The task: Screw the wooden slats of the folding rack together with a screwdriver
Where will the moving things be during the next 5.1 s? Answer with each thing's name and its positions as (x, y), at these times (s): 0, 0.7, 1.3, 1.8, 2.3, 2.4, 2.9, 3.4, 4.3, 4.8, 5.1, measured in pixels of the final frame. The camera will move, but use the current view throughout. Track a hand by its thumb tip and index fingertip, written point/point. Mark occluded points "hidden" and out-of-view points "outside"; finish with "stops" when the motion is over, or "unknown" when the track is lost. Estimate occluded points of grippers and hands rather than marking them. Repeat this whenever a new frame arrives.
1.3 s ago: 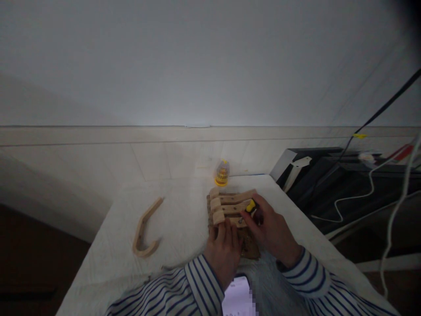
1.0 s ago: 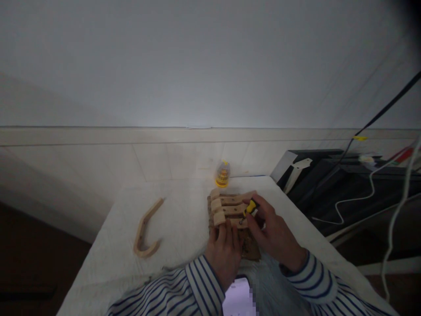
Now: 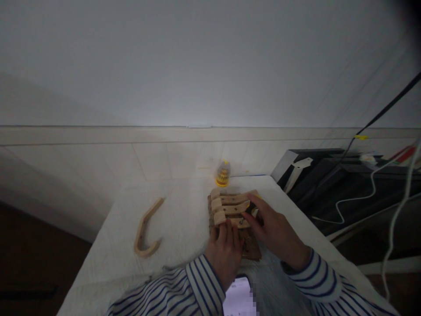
yellow and black screwdriver: (250, 210) (252, 206) (251, 206) (252, 206) (252, 207) (252, 207) (252, 207) (251, 207) (257, 210) (255, 205) (253, 202)
left hand: (241, 238)/(235, 226) (241, 238)/(235, 225) (241, 239)/(236, 224) (240, 240)/(236, 225) (240, 239)/(236, 226) (240, 239)/(236, 226) (241, 239)/(236, 225) (241, 239)/(236, 226) (243, 236)/(247, 235) (257, 212)/(257, 206) (255, 208)/(254, 209)
right hand: (247, 215)/(244, 196) (247, 212)/(251, 190) (252, 214)/(251, 190) (252, 212)/(253, 191) (251, 214)/(253, 192) (251, 214)/(253, 191) (251, 215)/(252, 192) (251, 215)/(252, 193) (266, 212)/(256, 194) (265, 209)/(255, 194) (261, 207)/(252, 193)

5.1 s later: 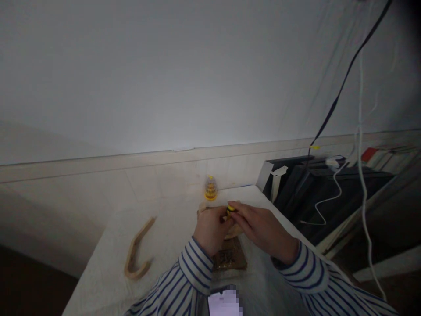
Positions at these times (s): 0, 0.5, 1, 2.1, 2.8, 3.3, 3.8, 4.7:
right hand: (234, 216)/(228, 205) (235, 216)/(229, 205) (235, 210)/(229, 213) (235, 211)/(226, 210) (232, 211)/(226, 213) (233, 211)/(230, 215) (231, 213)/(224, 207) (232, 211)/(227, 214)

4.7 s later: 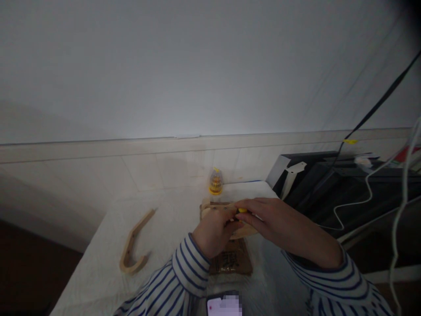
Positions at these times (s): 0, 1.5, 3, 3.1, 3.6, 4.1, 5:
right hand: (241, 215)/(234, 217) (241, 214)/(237, 217) (238, 215)/(236, 217) (238, 214)/(236, 217) (239, 216)/(231, 208) (239, 217)/(235, 219) (238, 214)/(236, 217)

